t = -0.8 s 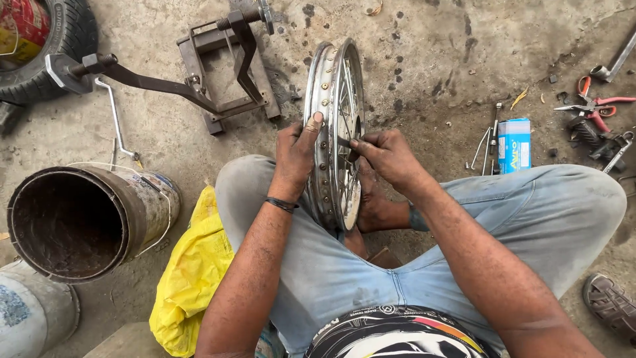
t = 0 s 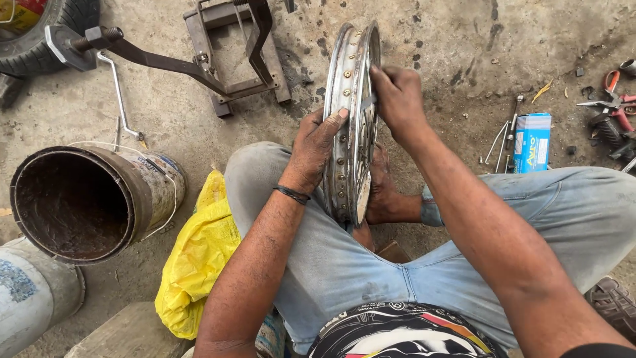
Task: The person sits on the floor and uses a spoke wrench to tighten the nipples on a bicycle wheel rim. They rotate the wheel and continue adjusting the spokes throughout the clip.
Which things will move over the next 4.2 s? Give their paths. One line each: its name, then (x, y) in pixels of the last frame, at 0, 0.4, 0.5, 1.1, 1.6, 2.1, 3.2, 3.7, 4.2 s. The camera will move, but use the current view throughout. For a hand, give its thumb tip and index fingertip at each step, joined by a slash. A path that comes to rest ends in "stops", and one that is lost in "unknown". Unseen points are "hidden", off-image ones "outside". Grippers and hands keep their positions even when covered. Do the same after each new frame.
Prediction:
small flat metal spoke wrench: (370, 100) (367, 115) (367, 117) (368, 130) (369, 141) (367, 135) (367, 156) (379, 136) (381, 100)
left hand: (340, 113)/(351, 116) (336, 113)/(348, 123) (342, 115)/(350, 126) (347, 120)/(355, 128) (344, 122)/(335, 114) (342, 125)/(357, 135) (344, 118)/(355, 128) (347, 118)/(355, 122) (348, 117)/(354, 130)
right hand: (374, 78)/(368, 97) (375, 97)/(373, 118) (365, 68)/(362, 81) (374, 79)/(368, 94) (376, 136)/(375, 146) (379, 121)/(381, 132) (373, 168)/(372, 191) (379, 119)/(371, 139) (385, 72)/(383, 101)

